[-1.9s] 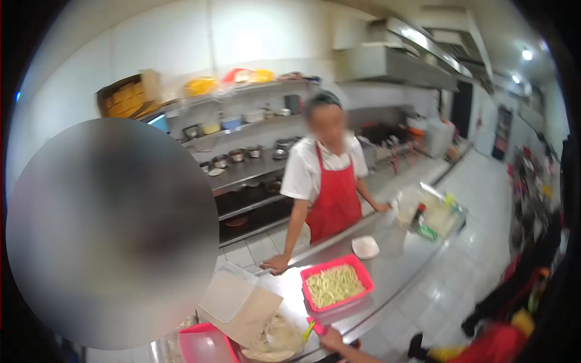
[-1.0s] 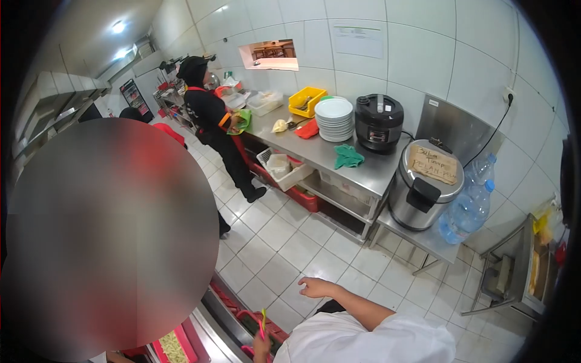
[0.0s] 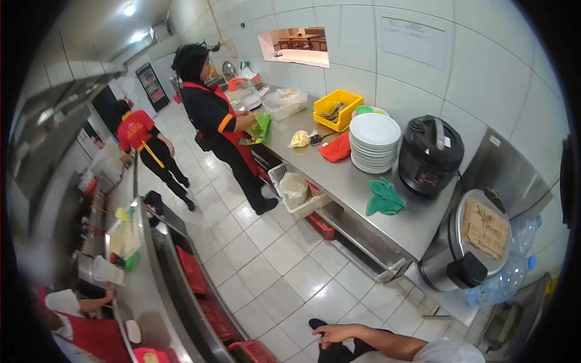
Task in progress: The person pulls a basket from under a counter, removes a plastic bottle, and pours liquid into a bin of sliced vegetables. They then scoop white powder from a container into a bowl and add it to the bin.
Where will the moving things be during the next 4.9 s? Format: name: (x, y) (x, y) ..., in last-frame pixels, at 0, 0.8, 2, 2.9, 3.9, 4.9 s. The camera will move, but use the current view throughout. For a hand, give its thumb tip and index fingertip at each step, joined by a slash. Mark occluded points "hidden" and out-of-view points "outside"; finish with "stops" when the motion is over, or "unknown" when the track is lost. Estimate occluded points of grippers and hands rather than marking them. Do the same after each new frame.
pink and green measuring spoons: hidden (328, 252) (317, 241) (317, 242) (323, 239) (290, 207)
white plastic basket with red sticker: hidden (375, 213) (353, 243) (356, 245) (360, 242) (376, 217)
labelled tub with red lid: hidden (393, 232) (393, 232) (386, 255) (395, 250) hidden
left hand: (293, 361)/outside (331, 249)/(332, 252) (332, 237)/(324, 238) (331, 238)/(323, 239) (335, 236)/(329, 239) (299, 206)/(298, 206)
right hand: (318, 337)/(313, 331) (380, 233)/(384, 227) (348, 257)/(348, 254) (363, 269)/(370, 269) (371, 265)/(377, 264) (406, 240)/(410, 232)

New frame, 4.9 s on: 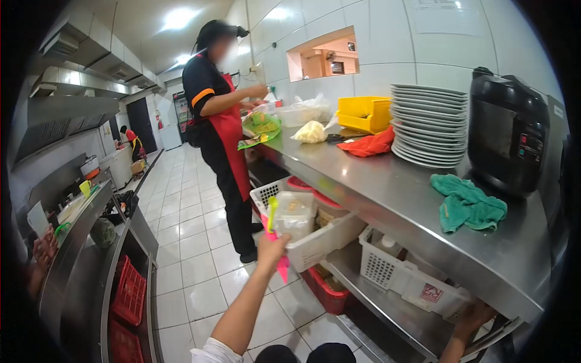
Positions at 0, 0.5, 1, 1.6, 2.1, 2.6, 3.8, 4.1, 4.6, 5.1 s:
pink and green measuring spoons: (272, 233) (274, 267) (274, 276) (281, 275) (284, 276) (282, 275) (250, 283) (235, 283) stops
white perforated plastic basket: (309, 222) (296, 237) (282, 235) (272, 242) (274, 240) (272, 238) (273, 236) (261, 238) (254, 234) (255, 235)
small container with pink lid: (300, 185) (300, 185) (300, 185) (278, 201) (279, 195) (269, 202) stops
left hand: (289, 234)/(286, 235) (293, 270)/(290, 269) (294, 275)/(283, 282) (292, 274)/(287, 280) (293, 275)/(288, 274) (292, 273)/(287, 278) (270, 287)/(263, 278) (252, 288)/(249, 279) stops
right hand: (474, 305)/(485, 287) (488, 289)/(494, 282) (355, 272)/(365, 265) (279, 203)/(279, 193) (283, 186)/(279, 177) (272, 219)/(266, 205) (294, 195)/(307, 189) (302, 202)/(310, 201) (297, 204)/(312, 200) (294, 201)/(295, 183)

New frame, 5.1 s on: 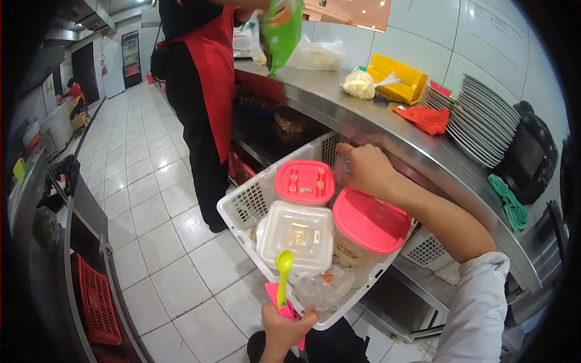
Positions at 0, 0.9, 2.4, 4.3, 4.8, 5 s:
pink and green measuring spoons: (282, 301) (289, 287) outside hidden hidden hidden
white plastic basket with red sticker: (428, 252) (428, 252) (459, 293) (432, 294) stops
white perforated plastic basket: (313, 234) (323, 230) (350, 205) stops
clear plastic bottle: (343, 167) (408, 337) outside hidden hidden hidden
left hand: (316, 307)/(302, 294) (320, 290)/(311, 281) outside unknown
right hand: (346, 175)/(344, 149) (414, 341)/(412, 302) (457, 306)/(469, 298) unknown

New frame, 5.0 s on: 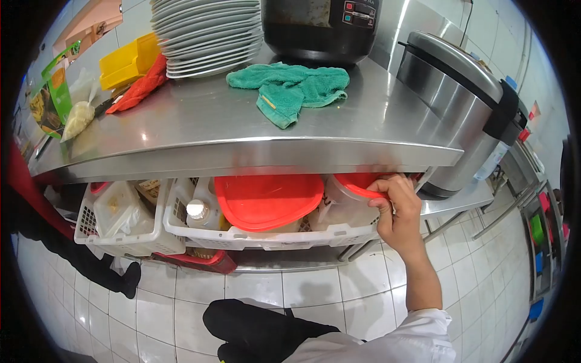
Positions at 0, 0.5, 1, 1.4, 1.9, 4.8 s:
labelled tub with red lid: hidden (348, 198) (345, 196) (333, 198) (322, 199) hidden

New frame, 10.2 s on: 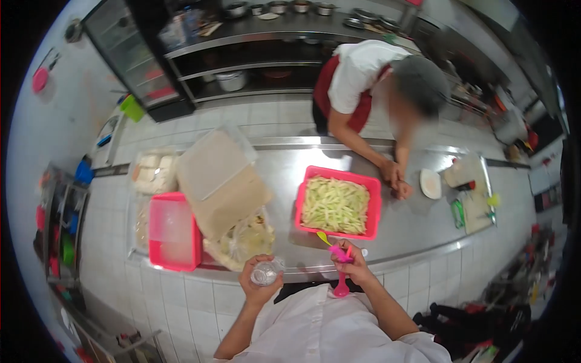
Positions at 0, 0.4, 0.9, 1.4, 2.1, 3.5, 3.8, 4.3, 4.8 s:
pink and green measuring spoons: (340, 255) (387, 240) (407, 220) (404, 216) stops
clear plastic bottle: (266, 272) (308, 232) (333, 208) (316, 202) (315, 192) (315, 183) (315, 179) (318, 177) (317, 175)
left hand: (282, 271)/(266, 257) (323, 234)/(318, 215) (339, 217)/(340, 190) (336, 209)/(344, 183) (335, 201)/(348, 178) (332, 189)/(349, 173) (332, 185)/(350, 172) (335, 182)/(354, 170) (335, 180)/(353, 168)
right hand: (337, 261)/(335, 245) (378, 223)/(371, 225) (388, 206)/(385, 210) (385, 203)/(383, 208) (385, 203)/(382, 208) (384, 202)/(381, 207) (384, 201)/(383, 207) stops

